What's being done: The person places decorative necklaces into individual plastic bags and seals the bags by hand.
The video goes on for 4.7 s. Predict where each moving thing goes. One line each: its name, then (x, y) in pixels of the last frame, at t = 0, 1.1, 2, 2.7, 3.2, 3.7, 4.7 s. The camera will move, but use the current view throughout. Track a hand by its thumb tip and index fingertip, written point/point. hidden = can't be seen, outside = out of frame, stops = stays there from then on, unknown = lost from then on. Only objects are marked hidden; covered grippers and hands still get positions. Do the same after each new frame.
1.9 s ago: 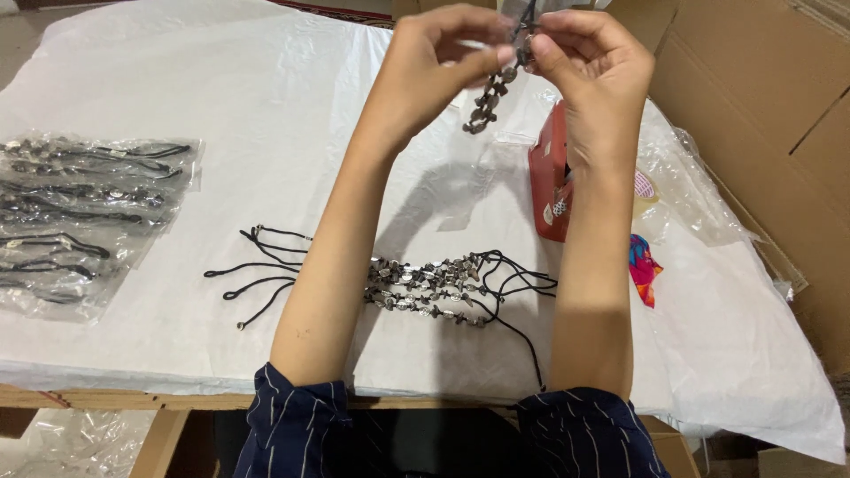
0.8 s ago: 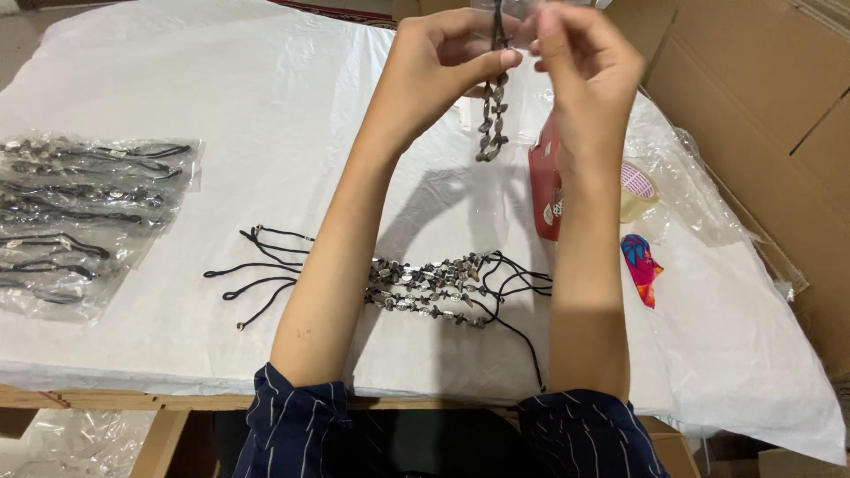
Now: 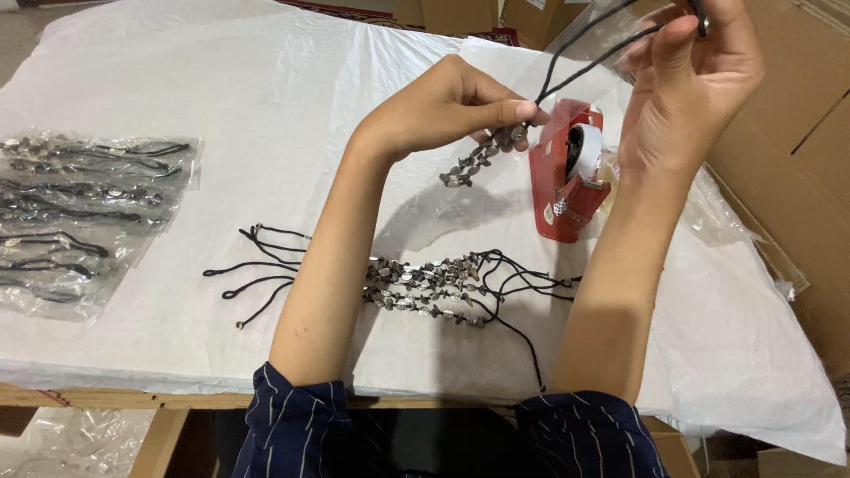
silver bead necklace with black cord: (527, 117) (529, 146) (527, 153) (513, 145) (490, 83) (457, 56) (444, 54)
clear plastic bag: (498, 143) (510, 159) (511, 165) (501, 161) (470, 126) (462, 125) (441, 110)
left hand: (534, 112)/(528, 138) (524, 150)/(526, 146) (517, 159)/(522, 152) (505, 160)/(507, 154) (503, 94)/(511, 78) (488, 44)/(471, 25) (465, 22)/(467, 16)
right hand: (684, 23)/outside outside/(670, 1) (685, 1)/(663, 16) outside/(677, 5) (597, 19)/outside (440, 104)/(448, 109) (446, 104)/(450, 99)

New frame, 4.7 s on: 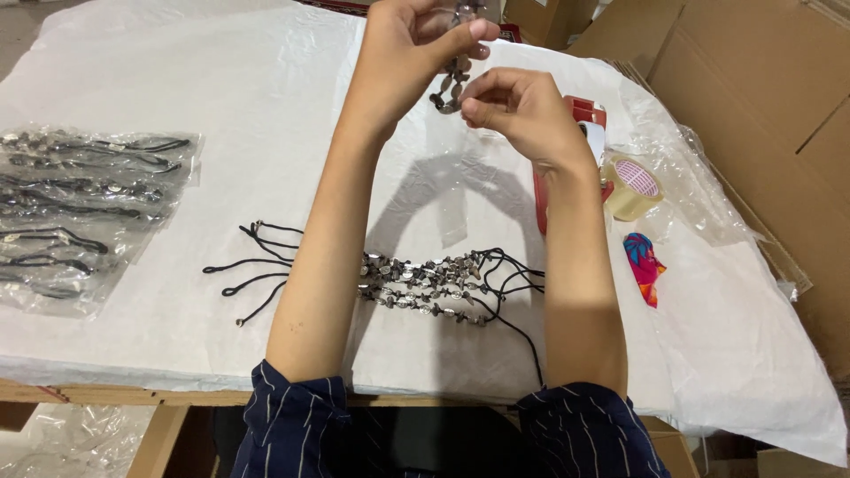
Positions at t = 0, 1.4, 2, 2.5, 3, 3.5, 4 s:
silver bead necklace with black cord: (460, 56) (525, 101) (517, 118) (512, 124) (505, 99) (508, 97) (494, 95)
clear plastic bag: (456, 113) (489, 138) (496, 140) (495, 140) (485, 125) (495, 123) (482, 115)
left hand: (483, 24)/(485, 17) (530, 85)/(498, 115) (530, 94)/(503, 116) (528, 97)/(528, 110) (522, 73)/(519, 75) (522, 49)/(526, 36) (523, 34)/(519, 24)
right hand: (459, 106)/(464, 101) (612, 8)/(597, 19) (631, 6)/(606, 28) (610, 12)/(590, 32) (558, 36)/(582, 24) (531, 41)/(550, 45) outside

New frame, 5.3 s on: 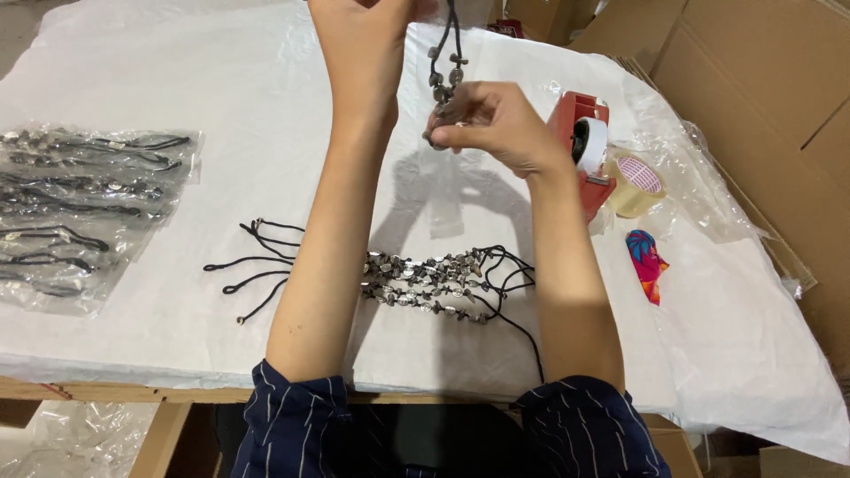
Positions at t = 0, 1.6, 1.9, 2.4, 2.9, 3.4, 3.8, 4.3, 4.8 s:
silver bead necklace with black cord: (448, 56) (450, 81) (525, 58) (557, 50) (560, 52) (559, 52) (535, 56) (506, 64) (532, 91)
clear plastic bag: (446, 113) (441, 117) (503, 82) (511, 94) (539, 66) (541, 66) (515, 80) (490, 92) (527, 108)
right hand: (433, 132)/(438, 119) (447, 69)/(447, 57) (568, 6)/(572, 4) outside outside outside outside (558, 4)/(556, 9) (584, 3)/(580, 10)

